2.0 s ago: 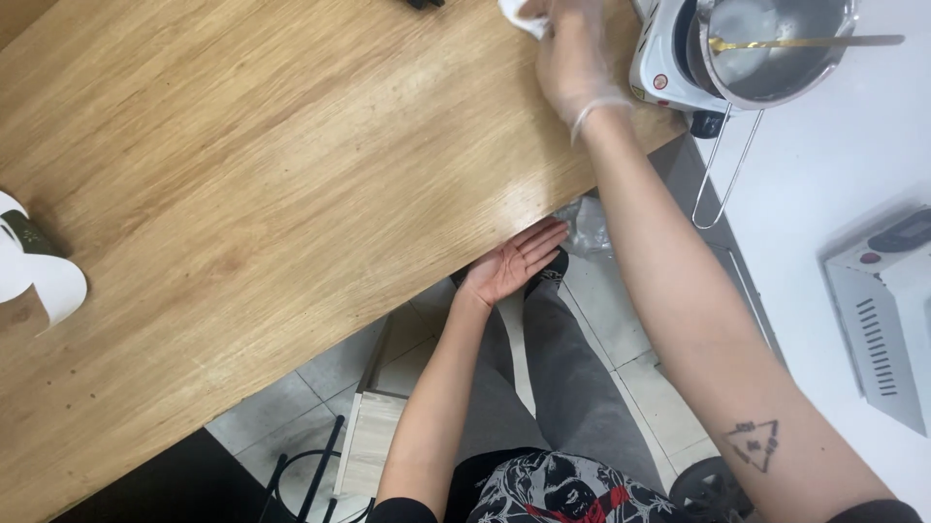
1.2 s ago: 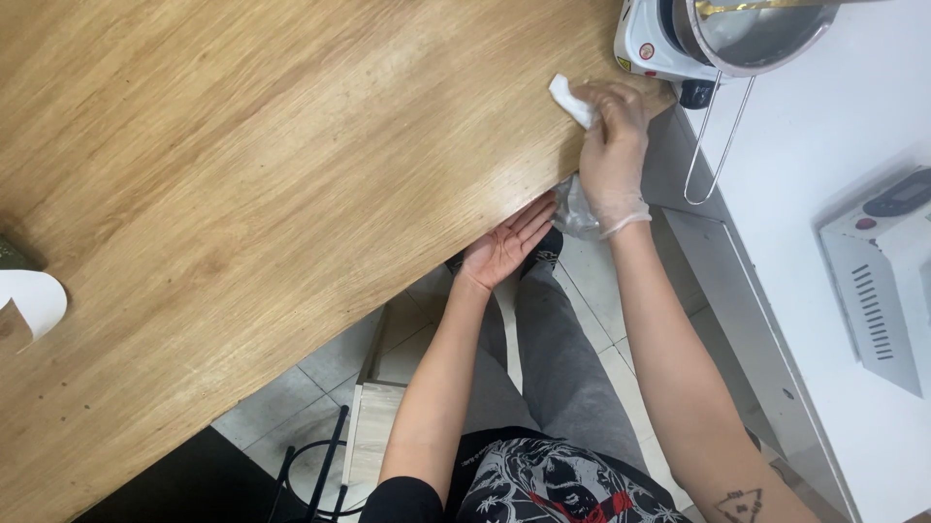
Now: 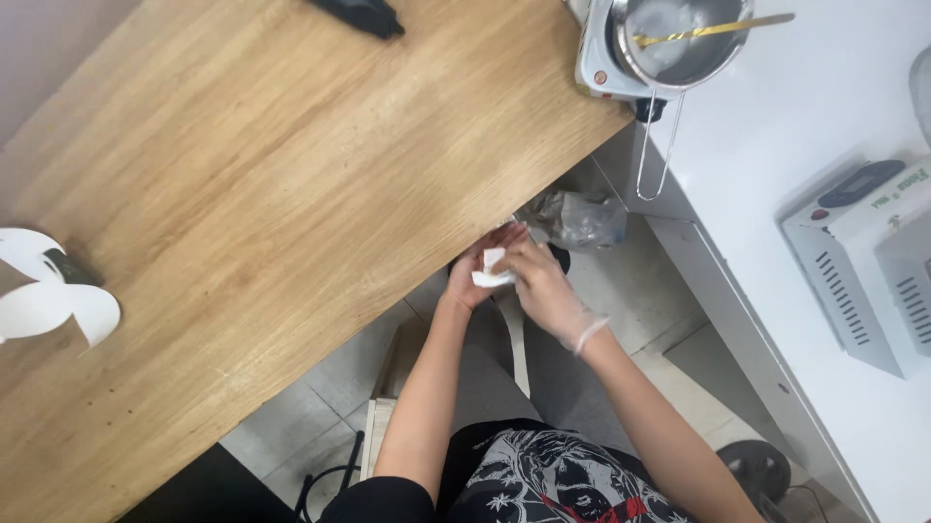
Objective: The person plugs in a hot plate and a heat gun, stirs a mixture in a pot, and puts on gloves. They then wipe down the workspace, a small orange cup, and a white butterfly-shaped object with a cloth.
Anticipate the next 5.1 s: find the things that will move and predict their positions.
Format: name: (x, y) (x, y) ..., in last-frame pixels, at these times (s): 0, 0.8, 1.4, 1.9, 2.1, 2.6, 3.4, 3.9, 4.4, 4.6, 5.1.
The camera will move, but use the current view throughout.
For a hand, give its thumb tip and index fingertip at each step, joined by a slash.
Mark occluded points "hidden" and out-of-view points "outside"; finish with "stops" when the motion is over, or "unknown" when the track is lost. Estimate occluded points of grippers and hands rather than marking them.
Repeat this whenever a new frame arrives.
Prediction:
white wiping cloth: (493, 269) (832, 395) (913, 336) outside outside outside outside outside outside outside outside
left hand: (481, 233)/(509, 229) (589, 21)/(637, 39) (700, 23)/outside (753, 49)/outside (783, 56)/outside (752, 153)/(771, 94) (799, 133)/(823, 78) (809, 129)/(823, 83) (806, 130)/(818, 88) (798, 135)/(809, 93) (792, 144)/(802, 100)
right hand: (516, 278)/(498, 271) (860, 417)/(841, 394) outside/(928, 331) outside outside outside outside outside outside outside outside

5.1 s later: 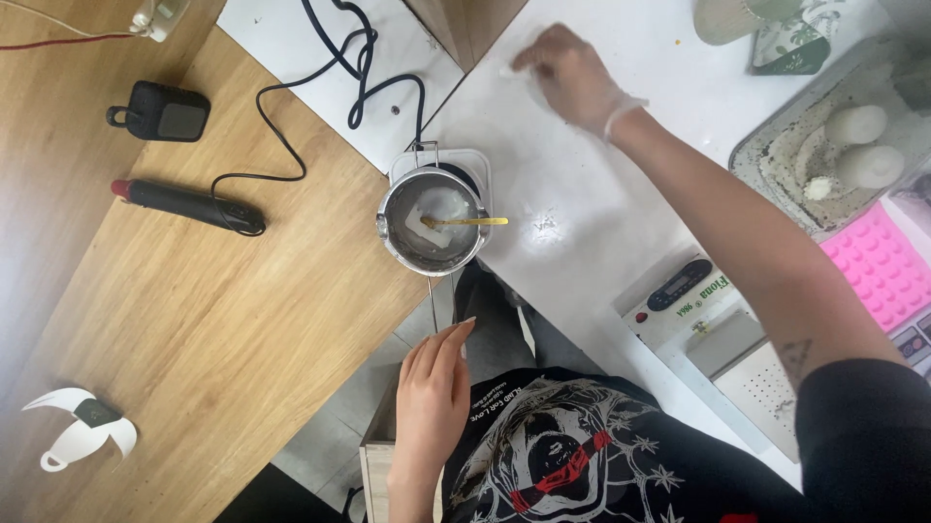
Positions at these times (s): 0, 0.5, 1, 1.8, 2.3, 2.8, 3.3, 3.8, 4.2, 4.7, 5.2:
white wiping cloth: (524, 67) (496, 134) outside (568, 74) (558, 115) outside (578, 96) outside (519, 67) outside (472, 90)
left hand: (460, 358)/(466, 322) (464, 361)/(471, 323) (467, 359)/(473, 326) (472, 352)/(481, 318) (463, 347)/(472, 311) (462, 344)/(470, 310) (466, 341)/(474, 310) (494, 355)/(505, 321) (493, 360)/(501, 324) (497, 368)/(505, 332) (486, 378)/(493, 342)
right hand: (538, 78)/(517, 81) (506, 152)/(497, 159) outside (580, 90)/(564, 84) (575, 120)/(553, 122) (616, 2)/(597, 3) (585, 113)/(576, 99) outside (539, 89)/(516, 77) (584, 8)/(575, 0) (485, 97)/(473, 93)

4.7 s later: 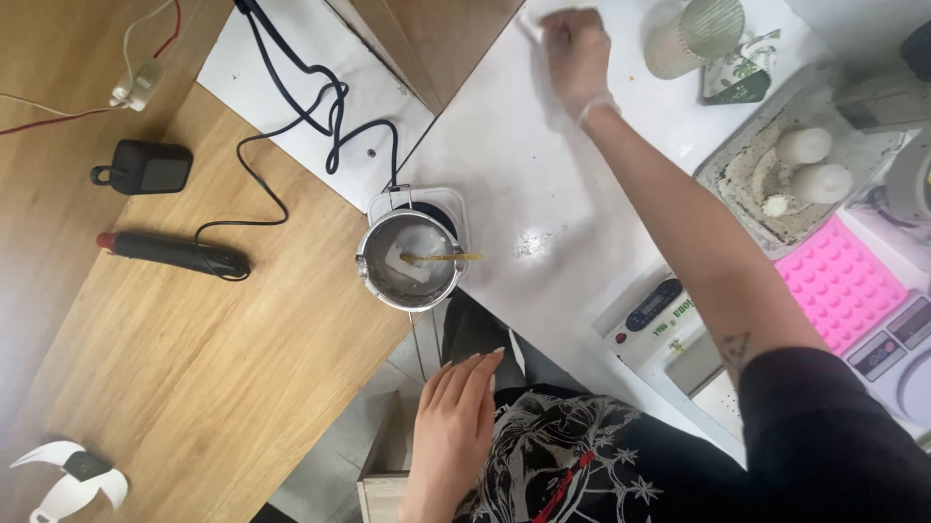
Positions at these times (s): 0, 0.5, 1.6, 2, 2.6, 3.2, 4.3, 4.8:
white wiping cloth: (532, 25) (450, 121) (514, 204) (426, 147) (520, 205) (562, 124) (524, 323) (641, 225)
left hand: (487, 388)/(493, 352) (478, 398)/(482, 362) (477, 399)/(482, 365) (496, 403)/(505, 370) (497, 407)/(508, 375) (520, 423)/(535, 390) (454, 490)/(474, 466) (445, 500)/(461, 475)
right hand: (551, 41)/(542, 34) (463, 126)/(452, 123) (523, 220)/(516, 229) (446, 140)/(435, 145) (539, 220)/(516, 220) (576, 135)/(546, 134) (542, 329)/(522, 317) (634, 223)/(636, 223)

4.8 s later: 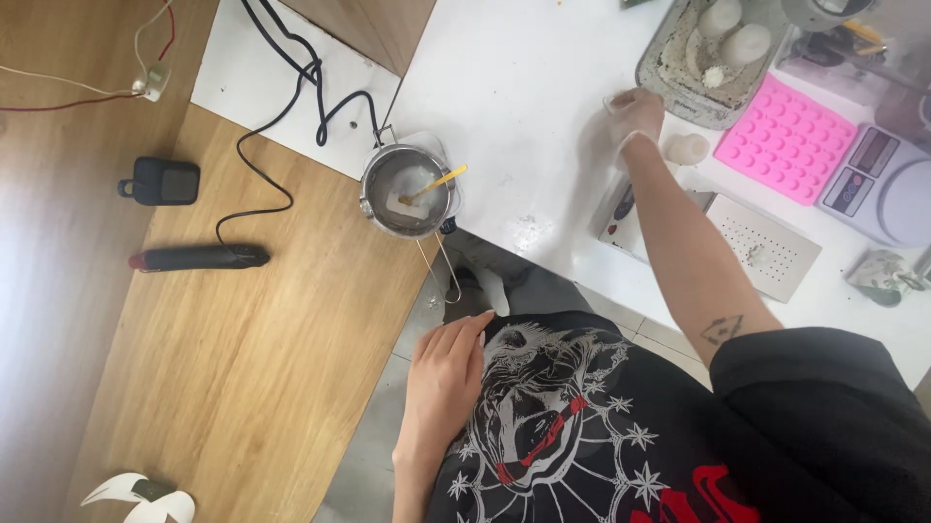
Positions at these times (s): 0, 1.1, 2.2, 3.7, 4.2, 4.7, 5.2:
white wiping cloth: (615, 106) (459, 165) (519, 215) (523, 232) (508, 228) (582, 291) (582, 267)
left hand: (479, 339)/(487, 314) (431, 368)/(431, 342) (488, 344)/(495, 333) (487, 193)/(515, 209) (488, 196)/(525, 228) (493, 279)/(542, 330) (334, 212)/(411, 192)
right hand: (608, 106)/(611, 106) (468, 168)/(454, 173) (527, 217)/(520, 222) (535, 243)/(522, 233) (519, 238)/(506, 227) (586, 304)/(583, 287) (589, 283)/(588, 265)

